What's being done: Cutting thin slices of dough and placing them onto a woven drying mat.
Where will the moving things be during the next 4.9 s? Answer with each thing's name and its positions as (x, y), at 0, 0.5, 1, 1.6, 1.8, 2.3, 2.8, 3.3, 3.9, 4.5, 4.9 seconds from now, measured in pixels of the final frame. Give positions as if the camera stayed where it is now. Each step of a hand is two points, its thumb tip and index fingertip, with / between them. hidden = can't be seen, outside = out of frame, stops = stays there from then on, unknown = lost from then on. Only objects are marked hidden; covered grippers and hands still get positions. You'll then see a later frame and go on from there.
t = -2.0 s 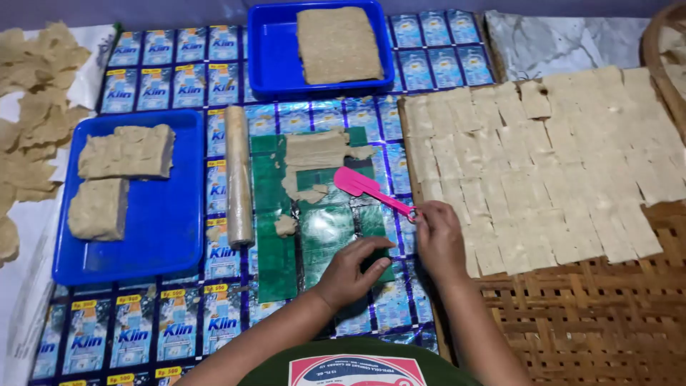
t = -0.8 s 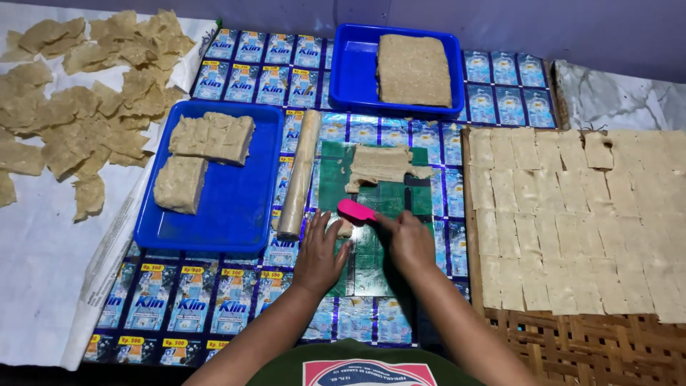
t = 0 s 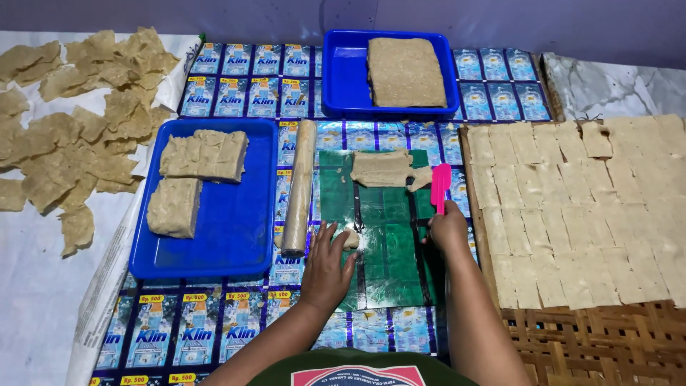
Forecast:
pink plastic spatula: (441, 196) (396, 183) (404, 197) (389, 217) (409, 177) (371, 242) (385, 245) stops
plastic-wrapped rolling pin: (299, 187) (299, 187) (299, 187) (299, 187) (299, 187) (319, 183) (387, 173) (385, 167) (385, 176) (385, 190) (382, 182)
left hand: (356, 255)/(348, 235) (359, 255)/(352, 234) (355, 253)/(348, 231) (337, 257)/(342, 222) (341, 236)/(346, 209) (315, 221)/(300, 184) (358, 189)/(373, 159) (360, 144)/(351, 149) (356, 154)/(349, 146) (359, 182)/(353, 162) (358, 161)/(351, 145)
right hand: (430, 219)/(436, 207) (396, 219)/(402, 194) (426, 236)/(418, 208) (419, 233)/(410, 223) (436, 196)/(417, 179) (385, 260)/(376, 246) (413, 150)/(425, 159) (416, 139)/(424, 150) (422, 156)/(423, 145) (418, 184)/(429, 162) (413, 162)/(423, 144)

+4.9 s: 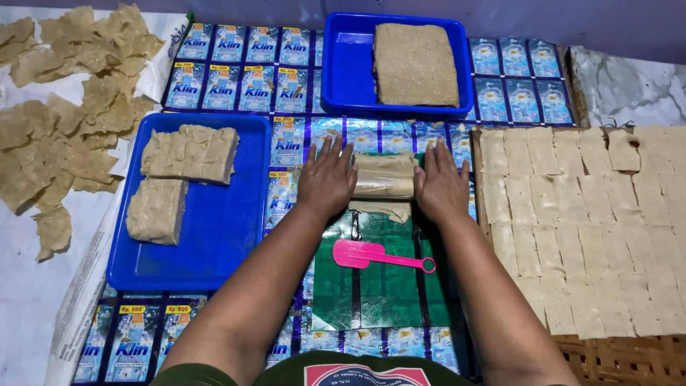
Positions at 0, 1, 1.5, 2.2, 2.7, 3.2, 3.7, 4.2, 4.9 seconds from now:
pink plastic spatula: (381, 257) (381, 257) (381, 257) (372, 260) (408, 240) (416, 229) (403, 212) (365, 230) (415, 197)
plastic-wrapped rolling pin: (383, 186) (384, 210) (384, 183) (368, 214) (320, 196) stops
left hand: (356, 166)/(350, 146) (355, 228)/(349, 194) (363, 167)/(348, 141) (337, 245)/(326, 215) (316, 238)/(297, 211) (316, 241)/(305, 218) stops
right hand: (417, 167)/(430, 146) (411, 229)/(434, 195) (414, 166)/(433, 142) (387, 266)/(384, 248) (409, 271)/(414, 265) (416, 254)/(420, 246) (399, 231)/(406, 229) (363, 259)/(368, 253) (431, 215)/(422, 199)

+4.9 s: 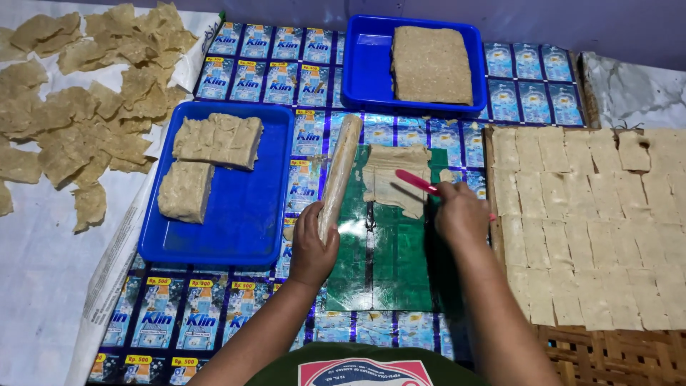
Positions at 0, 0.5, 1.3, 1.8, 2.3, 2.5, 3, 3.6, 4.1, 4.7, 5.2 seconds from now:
pink plastic spatula: (431, 189) (456, 199) (406, 197) (455, 181) (428, 179) (406, 177) (453, 190) (446, 195) (439, 225) (434, 225) (431, 198)
right hand: (446, 206)/(438, 191) (465, 202)/(463, 203) (411, 203)/(412, 200) (466, 184)/(462, 185) (437, 184)/(436, 181) (416, 185)/(415, 179) (455, 212)/(457, 200) (463, 209)/(444, 193) (441, 239)/(440, 237) (439, 243)/(439, 237) (437, 217)/(437, 212)

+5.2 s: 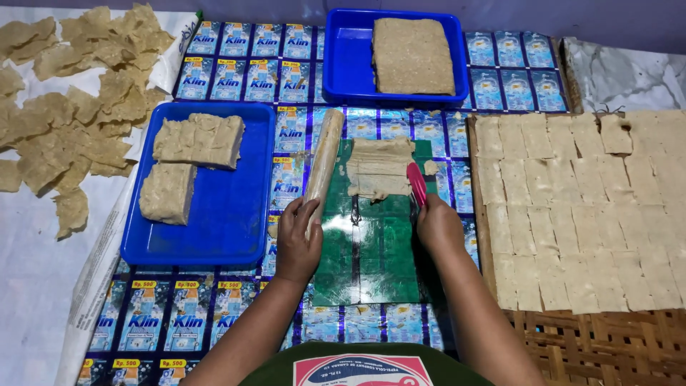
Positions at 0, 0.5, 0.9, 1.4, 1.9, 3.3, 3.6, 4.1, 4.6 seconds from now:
pink plastic spatula: (419, 191) (404, 209) (441, 230) (427, 187) (435, 195) (450, 208) stops
rectangular dough slice: (381, 184) (381, 184) (381, 184) (402, 178) (367, 173) (537, 282) (610, 316) outside outside
left hand: (318, 223)/(319, 201) (319, 220)/(324, 202) (326, 217)/(329, 202) (404, 195)/(396, 178) (361, 165)/(360, 157) (498, 248)/(512, 251) (545, 285)/(530, 297) (466, 274)/(470, 252) (468, 274)/(470, 252)
right hand: (425, 209)/(425, 204) (408, 230)/(408, 214) (456, 249)/(439, 230) (436, 195)/(424, 194) (439, 215)/(438, 199) (573, 290)/(544, 278) (648, 318)/(619, 305) outside outside

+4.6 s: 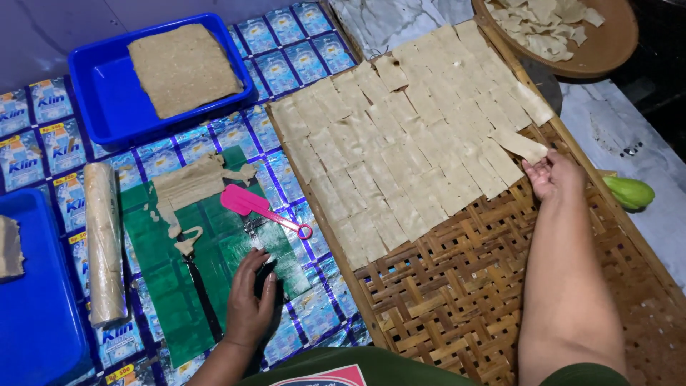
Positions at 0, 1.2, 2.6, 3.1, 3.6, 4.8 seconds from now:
pink plastic spatula: (263, 210) (263, 210) (191, 227) (269, 213) (244, 200) (203, 256)
rectangular dough slice: (519, 145) (520, 171) hidden hidden hidden hidden
left hand: (275, 278)/(268, 257) (251, 281)/(252, 260) (176, 313)/(164, 293) (178, 313)/(161, 293) (177, 315)/(162, 295) (127, 287)/(83, 263)
right hand: (554, 151)/(548, 150) (322, 241)/(316, 231) (218, 256)/(190, 239) (270, 242)/(267, 229) (251, 229)/(242, 210) (219, 270)/(220, 264)

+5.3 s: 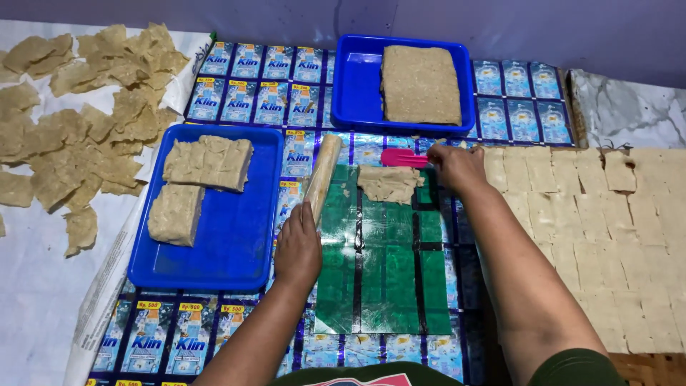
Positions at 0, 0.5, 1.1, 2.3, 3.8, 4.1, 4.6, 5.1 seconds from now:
pink plastic spatula: (418, 159) (414, 179) (393, 202) (425, 200) (372, 279) stops
plastic-wrapped rolling pin: (315, 196) (316, 194) (316, 196) (317, 195) (388, 193) (388, 192) (387, 203) (383, 224)
left hand: (315, 234)/(305, 202) (314, 234)/(305, 202) (315, 233)/(305, 202) (319, 234)/(304, 203) (357, 172)/(349, 178) (357, 173)/(349, 180) (357, 183)/(352, 168) (352, 228)/(350, 202)
right hand: (440, 165)/(434, 162) (442, 178)/(434, 179) (415, 228)/(400, 201) (436, 237)/(425, 209) (420, 172)/(425, 182) (422, 176)/(423, 184) (417, 184)/(424, 164) (409, 226)/(427, 195)

